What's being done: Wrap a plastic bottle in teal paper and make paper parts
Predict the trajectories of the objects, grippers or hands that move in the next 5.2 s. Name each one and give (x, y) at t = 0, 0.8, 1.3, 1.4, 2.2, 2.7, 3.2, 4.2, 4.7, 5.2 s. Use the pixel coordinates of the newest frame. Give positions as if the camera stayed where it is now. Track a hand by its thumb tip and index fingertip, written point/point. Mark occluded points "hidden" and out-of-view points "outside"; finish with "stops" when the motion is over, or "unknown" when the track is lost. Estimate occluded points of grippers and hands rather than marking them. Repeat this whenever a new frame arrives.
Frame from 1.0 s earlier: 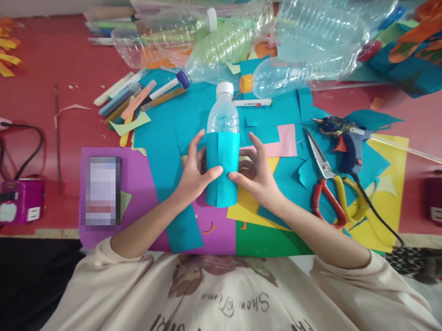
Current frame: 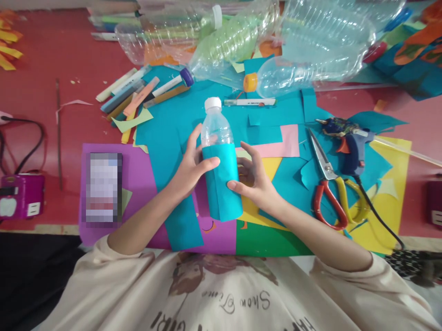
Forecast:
clear bottle wrapped in teal paper: (220, 163) (231, 147) (221, 134) (224, 132) (231, 126) (232, 124) (228, 127) (221, 142) (237, 126) (238, 123)
left hand: (220, 159)/(204, 123) (235, 178)/(212, 126) (229, 168)/(203, 122) (229, 171)/(204, 123) (233, 180)/(208, 123) (237, 184)/(209, 124) (234, 180)/(212, 123) (209, 147)/(203, 127) (211, 145)/(207, 154) (217, 152)/(212, 159)
right hand: (227, 184)/(238, 142) (237, 169)/(247, 137) (233, 176)/(242, 139) (234, 175)/(244, 138) (238, 167)/(249, 138) (236, 170)/(251, 139) (233, 176)/(249, 138) (234, 181)/(240, 145) (256, 150)/(250, 134) (247, 160)/(252, 136)

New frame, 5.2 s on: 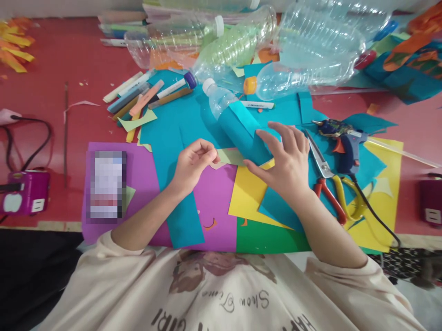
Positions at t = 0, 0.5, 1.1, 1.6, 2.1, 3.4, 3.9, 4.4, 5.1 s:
clear bottle wrapped in teal paper: (238, 123) (245, 105) stops
teal paper strip: (169, 174) (169, 174) (176, 180) (213, 194) (219, 182) (219, 155) (231, 151) (235, 162) (234, 181)
left hand: (219, 150)/(214, 157) (201, 137)/(196, 144) (181, 140)/(177, 130) (208, 147)/(204, 149) (215, 152)/(202, 121) (214, 145)/(209, 136) (201, 132)/(219, 138) (227, 163)/(222, 150) (232, 161)/(233, 150)
right hand: (247, 158)/(252, 136) (254, 154)/(248, 138) (247, 158)/(243, 152) (230, 173)/(229, 170) (237, 167)/(241, 154) (230, 184)/(212, 183) (232, 175)/(247, 186) (248, 155)/(255, 153) (237, 165)/(239, 150)

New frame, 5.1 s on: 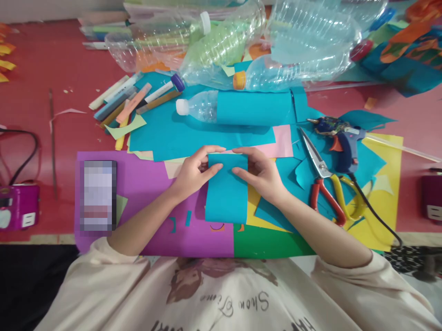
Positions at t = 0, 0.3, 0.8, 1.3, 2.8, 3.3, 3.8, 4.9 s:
teal paper strip: (227, 188) (229, 189) (232, 191) (231, 190) (230, 190) (230, 190) (230, 190) (228, 174)
left hand: (225, 165)/(226, 154) (224, 168)/(226, 156) (220, 167)/(224, 161) (220, 164)/(222, 161) (220, 163)/(223, 162) (221, 163)/(223, 162) (220, 163)/(225, 161) (214, 182)/(223, 149)
right hand: (231, 169)/(232, 154) (233, 166)/(234, 157) (234, 165)/(235, 159) (236, 164)/(236, 160) (234, 163)/(236, 161) (234, 163)/(236, 161) (234, 163)/(236, 161) (246, 153)/(251, 162)

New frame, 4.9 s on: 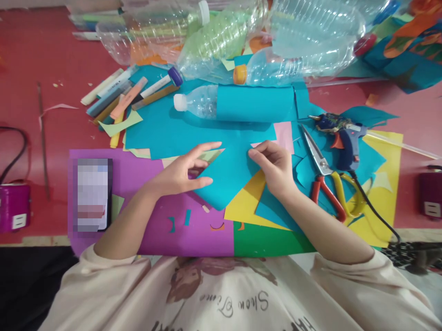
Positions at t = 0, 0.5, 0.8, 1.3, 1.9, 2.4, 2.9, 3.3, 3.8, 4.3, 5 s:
teal paper strip: (228, 172) (219, 156) (228, 149) (231, 141) (230, 144) (233, 141) (233, 140) (233, 140) (235, 140) stops
left hand: (213, 181)/(223, 146) (195, 144)/(196, 135) (205, 153)/(197, 126) (194, 143)/(185, 124) (194, 146)/(186, 135) (198, 147)/(203, 144) (198, 149)/(199, 134) (198, 149)/(197, 126) (200, 154)/(194, 120) (199, 151)/(200, 135) (201, 155)/(201, 130)
right hand: (247, 150)/(252, 160) (248, 150)/(253, 160) (259, 144)/(261, 155) (264, 140)/(269, 152) (263, 141)/(267, 153) (268, 138)/(270, 149) (268, 138)/(270, 148) (267, 138)/(270, 148) (270, 136)/(272, 147) stops

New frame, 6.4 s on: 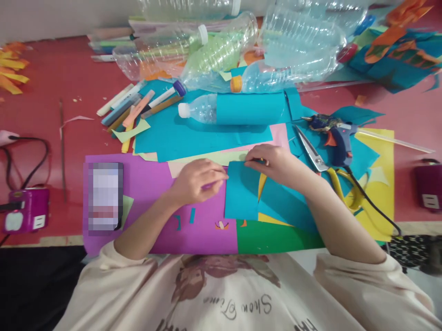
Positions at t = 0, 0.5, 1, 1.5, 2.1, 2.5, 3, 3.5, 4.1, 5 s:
teal paper strip: (242, 189) (238, 170) stops
white marker with black ends: (162, 97) (162, 97) (162, 97) (164, 94) (234, 150) (263, 141) (264, 132) (266, 131) (314, 106) (326, 113)
black marker cap: hidden hidden hidden hidden (220, 175) (256, 172) (262, 164) (266, 162) (287, 148) (275, 150)
left hand: (220, 180)/(229, 180) (240, 214)/(257, 201) (241, 217)/(252, 199) (169, 101)/(160, 95) (236, 147)/(228, 147) (219, 154)/(212, 165) (217, 160)/(208, 169) (221, 161)/(206, 169) (213, 166)/(204, 172) (211, 167)/(203, 174)
right hand: (245, 163)/(245, 168) (236, 144)/(235, 149) (236, 165)/(228, 165) (235, 167)/(229, 168) (232, 173)/(228, 167) (258, 148)/(253, 155) (261, 141)/(251, 141) (266, 136)/(255, 146) (303, 116)/(290, 123) (321, 115)/(307, 124)

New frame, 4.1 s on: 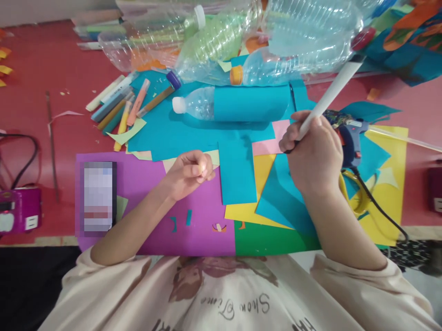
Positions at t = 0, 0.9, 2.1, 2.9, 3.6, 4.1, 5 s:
white marker with black ends: (325, 103) (337, 110) (285, 160) (262, 154) (266, 156) (256, 171) (251, 172)
black marker cap: (290, 148) (277, 150) (275, 161) hidden hidden (274, 150) (274, 150)
left hand: (208, 170)/(199, 175) (206, 170)/(199, 176) (235, 205)/(241, 200) (242, 212)/(250, 199) (244, 222)/(255, 203) stops
right hand: (311, 114)/(295, 122) (331, 112)/(314, 122) (269, 164)/(272, 151) (266, 136)/(244, 136) (262, 143)/(245, 144) (232, 167)/(232, 168) (228, 168)/(225, 169)

